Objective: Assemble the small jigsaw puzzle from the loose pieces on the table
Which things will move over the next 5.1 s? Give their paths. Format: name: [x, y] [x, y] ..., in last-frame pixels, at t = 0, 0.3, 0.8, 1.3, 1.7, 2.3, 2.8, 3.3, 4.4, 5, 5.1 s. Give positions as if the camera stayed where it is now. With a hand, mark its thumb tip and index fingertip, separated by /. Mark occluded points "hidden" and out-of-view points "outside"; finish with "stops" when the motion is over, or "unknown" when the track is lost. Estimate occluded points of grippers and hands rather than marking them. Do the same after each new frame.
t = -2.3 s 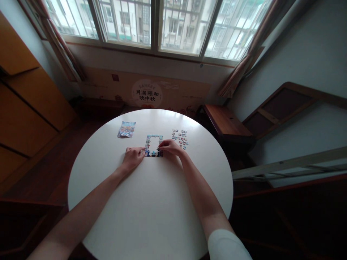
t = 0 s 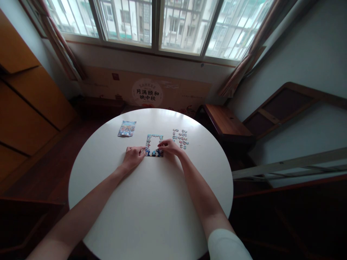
right hand: [159, 149]/[158, 147] [161, 144]/[160, 143] [165, 139]/[163, 140] [159, 148]/[160, 147] [158, 150]/[160, 149] [158, 150]/[160, 149] [159, 146]/[162, 146] stops

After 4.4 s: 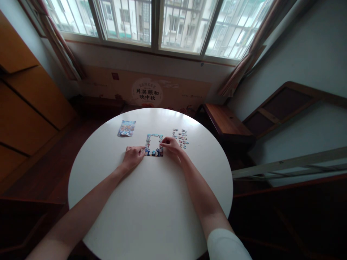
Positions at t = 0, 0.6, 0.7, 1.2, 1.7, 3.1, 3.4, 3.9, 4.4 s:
right hand: [159, 144]/[162, 144] [159, 144]/[162, 144] [159, 144]/[162, 144] [159, 144]/[162, 144] [159, 144]/[162, 145] [179, 127]/[180, 127] [177, 130]/[178, 128] [178, 132]/[179, 131] [177, 133]/[178, 131]

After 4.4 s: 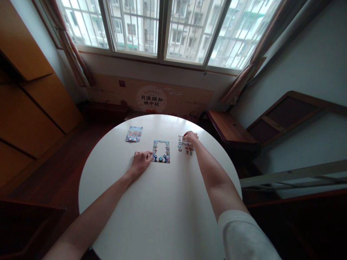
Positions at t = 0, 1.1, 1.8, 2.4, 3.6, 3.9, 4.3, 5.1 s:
small colourful jigsaw piece: [184, 139] [166, 145] [159, 150] [158, 152] [159, 153] [159, 153] [160, 151] [159, 150]
right hand: [183, 139]/[184, 137] [166, 146]/[166, 145] [160, 151]/[158, 150] [159, 152]/[157, 152] [158, 155]/[157, 154] [158, 154]/[157, 154] [161, 150]/[160, 150] [160, 151]/[159, 149]

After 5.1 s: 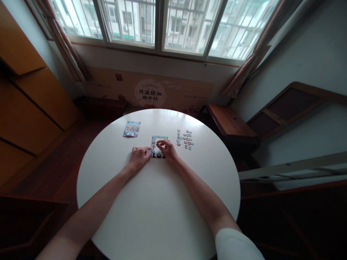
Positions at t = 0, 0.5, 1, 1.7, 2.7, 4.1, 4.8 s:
right hand: [158, 146]/[157, 144] [160, 144]/[161, 143] [159, 145]/[158, 146] [159, 145]/[157, 145] [156, 147]/[155, 148] [164, 141]/[160, 141] [156, 158]/[152, 151]

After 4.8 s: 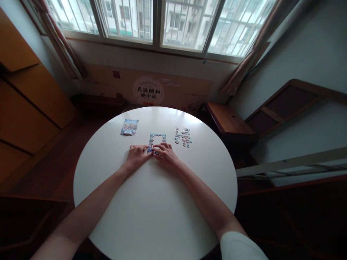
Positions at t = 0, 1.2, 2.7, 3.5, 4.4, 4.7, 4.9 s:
right hand: [154, 156]/[150, 149] [168, 147]/[164, 149] [167, 148]/[164, 151] [167, 148]/[164, 150] [166, 147]/[162, 144] stops

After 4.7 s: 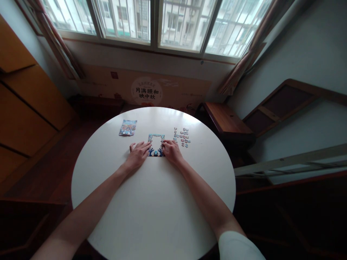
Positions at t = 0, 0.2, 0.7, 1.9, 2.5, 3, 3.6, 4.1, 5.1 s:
right hand: [164, 148]/[160, 145] [164, 148]/[160, 145] [163, 148]/[160, 145] [163, 148]/[160, 145] [163, 148]/[160, 145] [163, 147]/[160, 144] [163, 147]/[160, 145] [164, 147]/[161, 142] [175, 144]/[168, 142]

